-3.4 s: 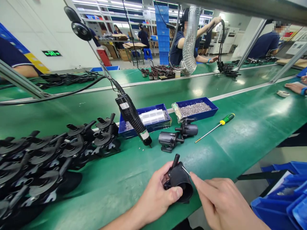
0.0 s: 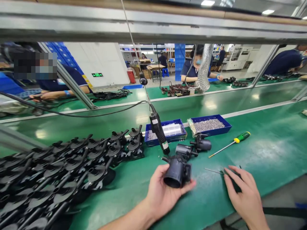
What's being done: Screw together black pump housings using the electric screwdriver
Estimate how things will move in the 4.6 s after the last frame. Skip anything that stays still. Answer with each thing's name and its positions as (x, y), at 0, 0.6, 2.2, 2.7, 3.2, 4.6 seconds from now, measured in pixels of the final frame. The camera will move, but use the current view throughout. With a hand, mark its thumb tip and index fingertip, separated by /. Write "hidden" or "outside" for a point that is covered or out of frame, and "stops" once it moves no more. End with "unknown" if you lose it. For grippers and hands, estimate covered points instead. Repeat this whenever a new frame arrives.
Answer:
black pump housing: (177, 172) (150, 199) hidden (169, 181) stops
black electric screwdriver: (159, 132) (159, 132) (254, 106) (257, 105) hidden (163, 133)
thin metal hex key: (223, 172) (207, 177) (207, 177) (207, 177) (207, 177) hidden
left hand: (170, 165)/(182, 167) (156, 216)/(161, 191) (215, 128)/(213, 127) unknown
right hand: (226, 181)/(224, 173) (189, 165)/(185, 166) (260, 81)/(271, 73) (247, 85)/(257, 85) unknown

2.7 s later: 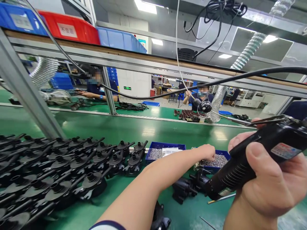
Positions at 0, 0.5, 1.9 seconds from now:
black electric screwdriver: (252, 160) hidden (167, 158)

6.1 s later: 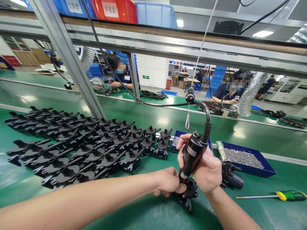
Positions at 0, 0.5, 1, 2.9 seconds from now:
black electric screwdriver: (192, 157) (193, 158) (195, 159) (203, 163)
right hand: (205, 154)/(185, 140) (177, 150)/(182, 143) (181, 150)/(185, 144) (192, 167)/(190, 157)

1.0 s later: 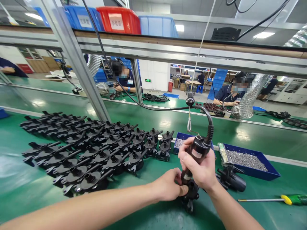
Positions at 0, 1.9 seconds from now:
black electric screwdriver: (195, 160) (202, 163)
right hand: (182, 151)/(186, 145) (192, 167)/(190, 158)

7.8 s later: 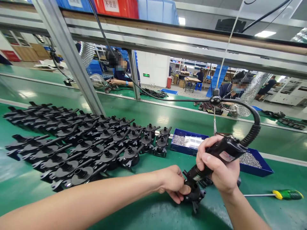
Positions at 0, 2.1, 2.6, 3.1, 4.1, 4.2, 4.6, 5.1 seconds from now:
black pump housing: (193, 192) (193, 192) (191, 192) (186, 171) (180, 173) (182, 171) (185, 169) (186, 169)
black electric screwdriver: (214, 160) (202, 159) (199, 156) (222, 154) (192, 152) (197, 149) (213, 151) (208, 151)
left hand: (193, 195)/(186, 192) (190, 196)/(188, 183) (194, 192)/(191, 170) (192, 192)/(183, 152) (192, 179)/(189, 156) (191, 180)/(187, 156) (190, 180)/(183, 155) (191, 179)/(184, 156)
right hand: (202, 153)/(208, 147) (187, 159)/(191, 155) (186, 152)/(189, 151) (209, 147)/(214, 144) (179, 146)/(183, 147) (187, 143)/(190, 143) (201, 148)/(205, 144) (194, 150)/(198, 148)

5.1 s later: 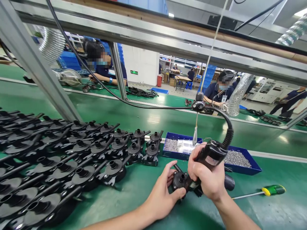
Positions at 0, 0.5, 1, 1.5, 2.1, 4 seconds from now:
black electric screwdriver: (205, 164) (206, 156) (205, 157) (204, 154) (193, 155) (187, 148)
left hand: (186, 191)/(177, 163) (187, 193)/(179, 165) (188, 195)/(179, 166) (187, 197)/(179, 168) (191, 200)/(180, 174) unknown
right hand: (190, 164)/(194, 160) (194, 148)/(197, 146) (191, 149)/(195, 150) (192, 143)/(196, 145) (179, 147)/(184, 150) (196, 178)/(194, 183)

